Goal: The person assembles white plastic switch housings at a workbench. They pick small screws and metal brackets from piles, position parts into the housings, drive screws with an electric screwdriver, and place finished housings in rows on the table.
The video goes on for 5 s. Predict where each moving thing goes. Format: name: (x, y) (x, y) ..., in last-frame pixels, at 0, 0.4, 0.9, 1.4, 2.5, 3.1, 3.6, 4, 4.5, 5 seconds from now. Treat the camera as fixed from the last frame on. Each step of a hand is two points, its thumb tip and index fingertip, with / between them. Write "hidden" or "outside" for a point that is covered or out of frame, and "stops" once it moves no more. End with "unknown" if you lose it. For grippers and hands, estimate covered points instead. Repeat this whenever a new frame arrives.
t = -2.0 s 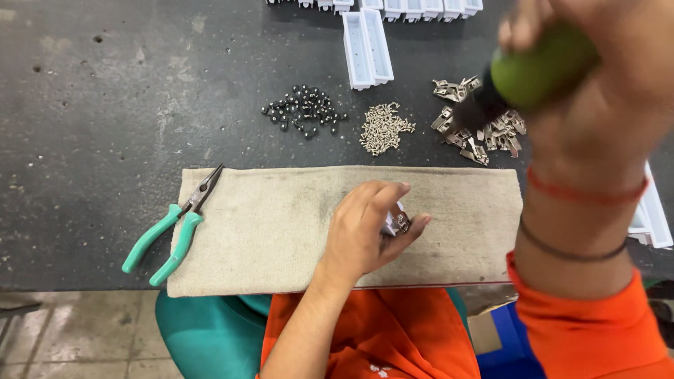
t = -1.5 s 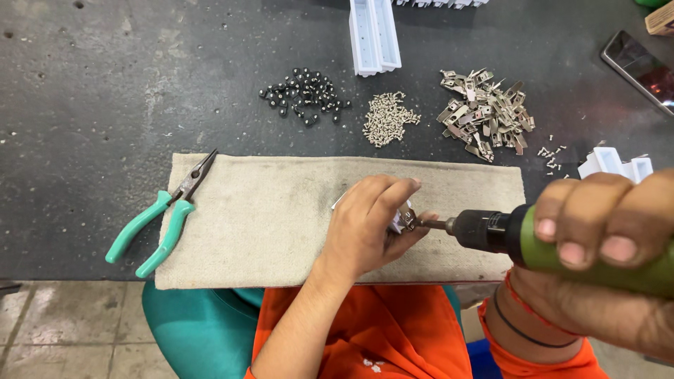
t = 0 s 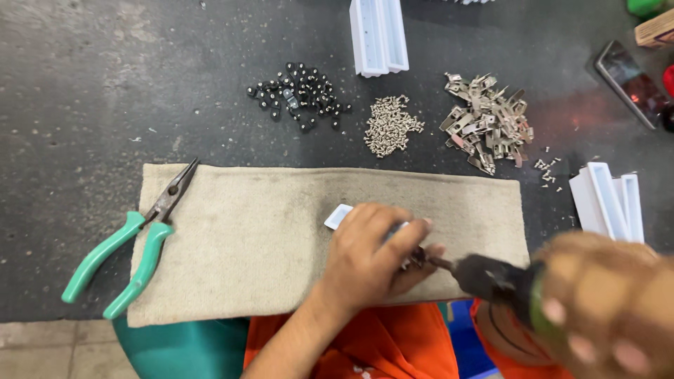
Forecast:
green electric screwdriver: (574, 311) (602, 198) outside outside (582, 227) (618, 47) stops
white plastic switch housing: (377, 236) (381, 221) (409, 198) (363, 209) (390, 220) (391, 215) (381, 215) (378, 217) (369, 211) (348, 211)
small metal bracket: (414, 256) (392, 228) hidden hidden hidden hidden hidden hidden hidden hidden
left hand: (441, 251)/(425, 224) (415, 213)/(394, 182) (388, 240)/(376, 212) (395, 205)/(370, 178) (417, 224)/(394, 188) (423, 211)/(397, 182) (407, 218)/(385, 184) (410, 214)/(383, 188) (399, 211)/(372, 184) (380, 209)/(352, 181)
right hand: (660, 371)/(638, 336) (611, 275)/(582, 194) (426, 190)/(446, 161) (619, 16)/outside (631, 247)/(604, 210) (518, 229)/(514, 180) (406, 240)/(399, 214) (470, 172)/(461, 157) (440, 108)/(446, 105) (431, 157)/(437, 140)

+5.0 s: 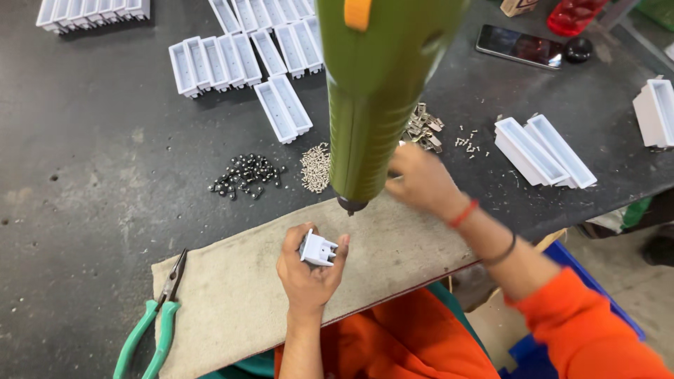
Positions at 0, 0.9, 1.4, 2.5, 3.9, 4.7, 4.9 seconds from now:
white plastic switch housing: (317, 249) (325, 256) (329, 250) (335, 253) (333, 257) (334, 253) (332, 251)
small metal bracket: hidden hidden (374, 225) (340, 251) (339, 257) (340, 252) (339, 250)
left hand: (346, 237)/(308, 224) (354, 243)/(313, 231) (362, 240)/(316, 225) (360, 258)/(325, 229) (365, 244)/(328, 226) (366, 240)/(328, 222) (365, 237)/(327, 218)
right hand: (379, 179)/(377, 164) (390, 223)/(385, 213) (381, 241)/(380, 230) (350, 271)/(351, 247) (352, 181)/(350, 175) (346, 177)/(349, 174) (347, 174)/(351, 170)

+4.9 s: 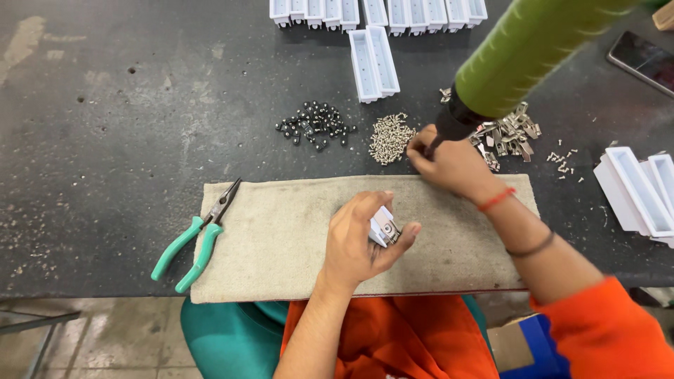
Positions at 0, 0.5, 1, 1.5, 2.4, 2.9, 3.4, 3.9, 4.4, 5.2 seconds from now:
green electric screwdriver: (521, 53) (521, 53) (521, 53) (521, 53) (579, 185) (585, 219) (596, 225) (644, 285) (645, 235) (648, 126)
white plastic switch housing: (381, 226) (385, 230) (392, 229) (392, 224) (405, 221) (409, 223) (412, 227) (395, 242) (399, 248) (403, 220)
small metal bracket: (389, 228) (397, 216) (403, 216) (400, 218) (413, 220) (419, 222) (423, 226) (434, 250) (440, 259) (413, 224)
small silver screw: (412, 148) (395, 226) (402, 228) (403, 221) (415, 221) (424, 222) (427, 224) hidden hidden hidden
left hand: (418, 224)/(388, 192) (415, 232)/(393, 193) (421, 235)/(403, 191) (420, 225)/(397, 189) (439, 217)/(405, 180) (442, 225)/(410, 182) (449, 228)/(416, 186) (462, 247)/(428, 210) (470, 253)/(436, 220) (431, 218)/(398, 187)
right hand: (409, 153)/(413, 150) (409, 238)/(400, 222) (422, 238)/(411, 225) (410, 223)/(415, 214) (591, 202)/(619, 199) (619, 254)/(656, 248) outside/(666, 263) outside unknown

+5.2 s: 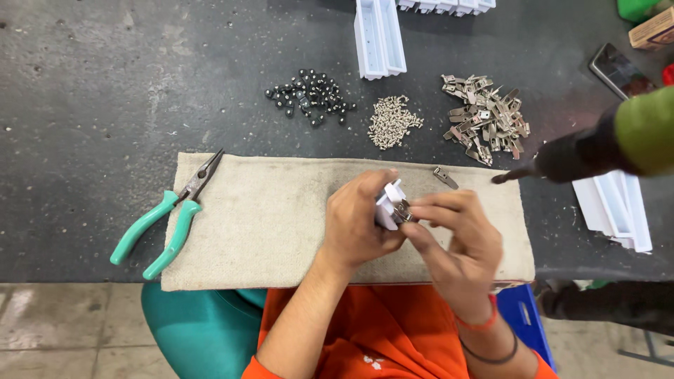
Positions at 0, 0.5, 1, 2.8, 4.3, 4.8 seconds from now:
white plastic switch housing: (391, 206) (360, 204) (485, 213) hidden hidden hidden
small metal bracket: (401, 212) (474, 241) (528, 262) hidden hidden hidden
left hand: (417, 206)/(390, 172) (383, 218)/(362, 182) (346, 231)/(338, 185) (273, 239)/(261, 213) (341, 222)/(329, 203) (380, 220)/(368, 199)
right hand: (417, 227)/(432, 212) (374, 228)/(387, 210) (519, 269)/(527, 247) outside (628, 187)/(641, 170) (424, 216)/(425, 199)

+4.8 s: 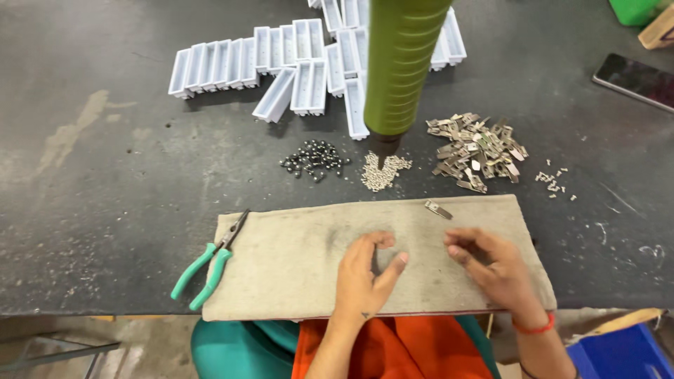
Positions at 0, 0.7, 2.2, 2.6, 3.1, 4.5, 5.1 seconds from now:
white plastic switch housing: (275, 95) (282, 96) (288, 105) (293, 115) (293, 115) (294, 125) (281, 124)
white plastic switch housing: (301, 86) (305, 94) (305, 103) (310, 111) (310, 111) (303, 123) (293, 134)
white plastic switch housing: (317, 86) (317, 86) (317, 86) (317, 86) (317, 86) (315, 130) (315, 134)
white plastic switch housing: (356, 108) (356, 108) (356, 108) (356, 108) (356, 108) (348, 124) (337, 130)
white plastic switch housing: (376, 103) (376, 103) (376, 103) (376, 103) (376, 103) (365, 118) (356, 126)
left hand: (403, 259)/(389, 240) (339, 143)/(319, 110) (321, 128)/(306, 132) (295, 134)/(278, 132) (324, 156)/(306, 150) (344, 168)/(344, 154) (290, 147)/(284, 144)
right hand: (452, 251)/(450, 234) (472, 249)/(472, 238) (469, 249)/(470, 240) (381, 201)/(377, 183) (342, 200)/(340, 167) (372, 161)/(371, 152) (474, 253)/(471, 246)

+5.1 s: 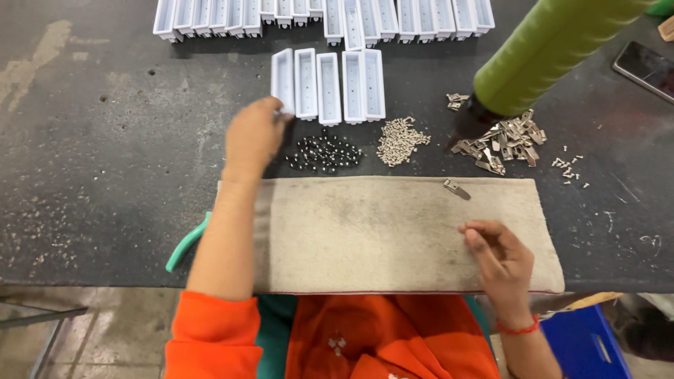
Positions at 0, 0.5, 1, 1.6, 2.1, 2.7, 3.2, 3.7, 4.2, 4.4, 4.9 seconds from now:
green electric screwdriver: (548, 47) (548, 47) (571, 100) (541, 199) (532, 199) (524, 193) (517, 167) (548, 185) (537, 184) (528, 179) (520, 184)
white plastic switch housing: (282, 82) (353, 203) (385, 222) stops
small black clamp with screws: hidden hidden hidden hidden hidden (358, 143) (348, 134) (399, 222) (401, 222) (402, 222) (406, 226)
left hand: (286, 110)/(278, 106) (343, 147)/(350, 164) (371, 149)/(370, 145) (362, 172)/(362, 164) (359, 164)/(360, 163) (359, 146)/(358, 135) (349, 133)/(348, 124) (393, 231)/(394, 220) (391, 237)/(395, 223) (393, 237)/(395, 222) (398, 240)/(399, 226)
right hand: (469, 232)/(467, 225) (543, 176)/(536, 164) (562, 99)/(550, 85) (504, 198)/(523, 174) (475, 196)/(501, 171) (472, 189)/(498, 159) (445, 181)/(469, 156) (500, 178)/(525, 156) (483, 178)/(509, 159) (474, 174)/(503, 150) (465, 180)/(490, 163)

